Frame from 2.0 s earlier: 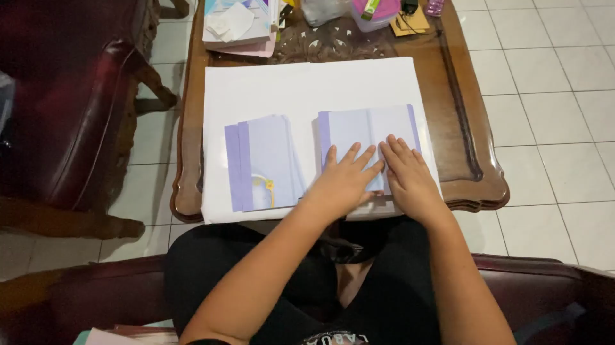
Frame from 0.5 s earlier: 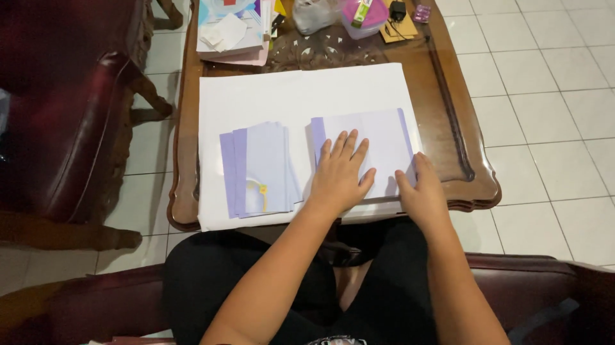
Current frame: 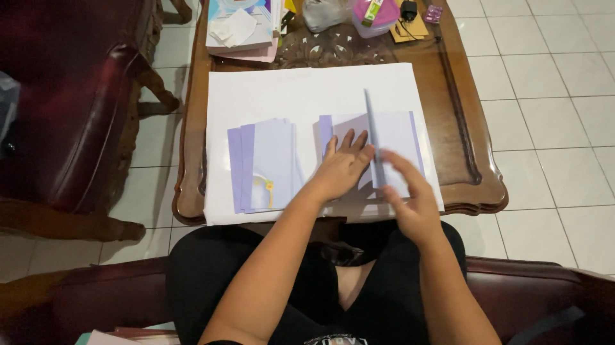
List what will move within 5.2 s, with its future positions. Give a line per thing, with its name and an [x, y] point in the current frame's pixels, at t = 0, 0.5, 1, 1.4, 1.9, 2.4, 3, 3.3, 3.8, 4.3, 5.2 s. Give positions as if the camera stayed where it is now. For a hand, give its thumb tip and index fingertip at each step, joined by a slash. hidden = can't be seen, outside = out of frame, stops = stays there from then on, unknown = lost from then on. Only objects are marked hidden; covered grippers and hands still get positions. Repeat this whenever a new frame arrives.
lavender invitation card: [370, 149] [348, 154] [344, 153] [346, 157] [345, 156] [344, 158] [343, 157] [347, 156] [346, 154] [347, 153] [275, 154]
left hand: [373, 147]/[377, 150] [353, 160]/[330, 110] [357, 156]/[359, 129] [359, 137]/[368, 111] [349, 132]/[364, 110] [350, 130]/[360, 111] [351, 129]/[360, 111] [369, 143]/[371, 120] [379, 171]/[371, 142] [382, 167]/[386, 142] [285, 193]/[298, 170]
right hand: [380, 186]/[382, 155] [371, 177]/[370, 151] [362, 145]/[360, 120] [374, 174]/[364, 147] [377, 176]/[369, 150] [379, 179]/[375, 152] [374, 167]/[371, 141] [381, 177]/[375, 149] [381, 138]/[389, 117] [392, 152]/[401, 128] [395, 149]/[401, 128]

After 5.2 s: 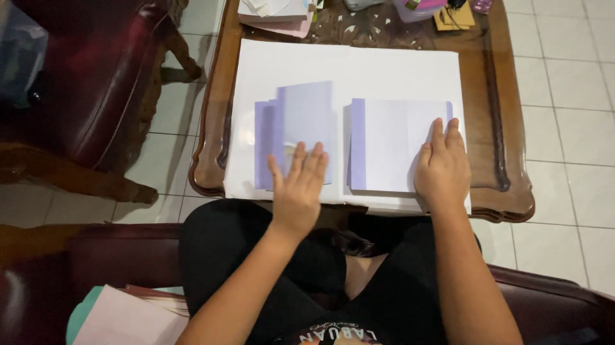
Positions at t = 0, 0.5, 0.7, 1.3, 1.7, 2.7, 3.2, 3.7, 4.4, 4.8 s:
lavender invitation card: [304, 134] [290, 142] stops
lavender invitation card: [402, 146] [402, 146] [402, 146] [403, 146] [409, 135] [393, 139] [377, 142] stops
left hand: [309, 176]/[326, 154] [400, 178]/[416, 150] [412, 159]/[416, 133] [407, 152]/[405, 132] [409, 134]/[407, 146] [389, 134]/[385, 101] [390, 141]/[396, 131] [395, 146]/[396, 121] [393, 143]/[388, 115] [391, 141]/[389, 114]
right hand: [430, 144]/[438, 122] [429, 145]/[441, 121] [429, 146]/[440, 121] [445, 160]/[458, 158] [447, 159]/[426, 149] [404, 169]/[400, 145] [412, 172]/[397, 148] [410, 173]/[398, 146] [407, 170]/[397, 141] [396, 127]/[393, 104]

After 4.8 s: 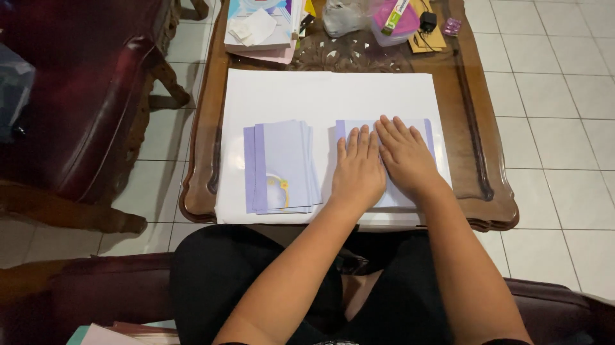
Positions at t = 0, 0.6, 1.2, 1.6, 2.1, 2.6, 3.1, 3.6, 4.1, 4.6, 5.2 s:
left hand: [377, 159]/[374, 134] [387, 125]/[384, 111] [373, 127]/[371, 108] [370, 129]/[370, 109] [391, 151]/[391, 127] [387, 130]/[382, 109] [380, 187]/[367, 156] [371, 137]/[355, 113] [371, 134]/[355, 115] [383, 119]/[372, 100] [384, 161]/[383, 135]
right hand: [381, 146]/[377, 124] [393, 201]/[389, 173] [388, 191]/[386, 162] [383, 145]/[382, 122] [394, 191]/[394, 162] [395, 192]/[393, 163] [388, 151]/[385, 127] [389, 196]/[383, 167] [387, 180]/[386, 153] [395, 201]/[388, 172] [390, 157]/[389, 133]

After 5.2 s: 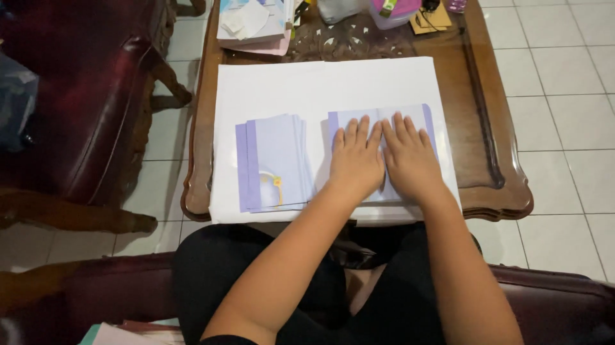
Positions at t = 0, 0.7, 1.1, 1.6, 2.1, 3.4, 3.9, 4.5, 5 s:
lavender invitation card: [355, 155] [357, 154] [356, 155] [360, 154] [278, 161] stops
lavender invitation card: [413, 113] [413, 113] [413, 113] [413, 113] [413, 113] [377, 151] [368, 154] [350, 156] [345, 156]
left hand: [379, 153]/[378, 126] [399, 164]/[395, 132] [405, 205]/[400, 161] [377, 197]/[395, 173] [284, 200]/[291, 177] [392, 156]/[390, 145] [392, 162]/[389, 140] [360, 151]/[337, 114] [372, 166]/[371, 137]
right hand: [386, 149]/[384, 123] [408, 158]/[412, 132] [405, 158]/[410, 131] [404, 159]/[411, 132] [402, 159]/[410, 133] [416, 185]/[408, 164] [469, 163]/[450, 149] [382, 190]/[377, 162] [385, 154]/[374, 128]

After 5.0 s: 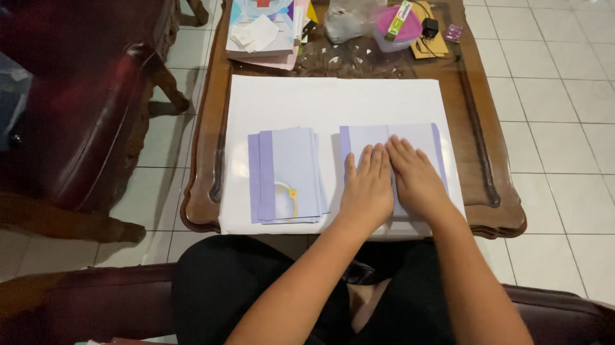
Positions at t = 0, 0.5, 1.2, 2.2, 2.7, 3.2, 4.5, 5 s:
left hand: [385, 181]/[385, 153] [382, 151]/[376, 124] [381, 151]/[376, 125] [382, 151]/[377, 125] [382, 151]/[378, 126] [381, 154]/[376, 128] [392, 143]/[385, 119] [402, 186]/[409, 161]
right hand: [397, 170]/[387, 144] [405, 194]/[392, 166] [402, 176]/[393, 148] [400, 181]/[393, 154] [401, 192]/[391, 163] [396, 184]/[388, 156] [405, 184]/[397, 157] [423, 157]/[424, 133]

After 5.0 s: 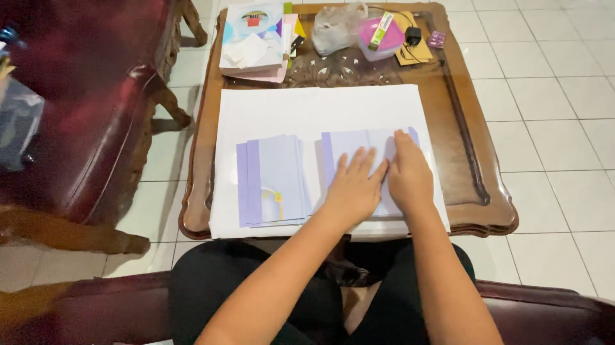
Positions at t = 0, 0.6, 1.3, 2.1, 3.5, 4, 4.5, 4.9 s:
lavender invitation card: [348, 172] [350, 173] [350, 173] [285, 167] [272, 180] stops
lavender invitation card: [385, 142] [385, 142] [385, 142] [385, 142] [376, 172] [376, 170] [372, 170] [370, 169]
left hand: [379, 186]/[385, 162] [372, 220]/[390, 200] [371, 221]/[388, 204] [299, 206]/[312, 182] [368, 185]/[376, 161] [371, 183]/[379, 167] [378, 173]/[381, 175] [369, 167]/[379, 178]
right hand: [398, 158]/[398, 135] [397, 154]/[390, 143] [400, 155]/[390, 145] [398, 155]/[391, 144] [404, 179]/[427, 171] [419, 182]/[427, 166] [372, 205]/[383, 182] [401, 189]/[396, 171]

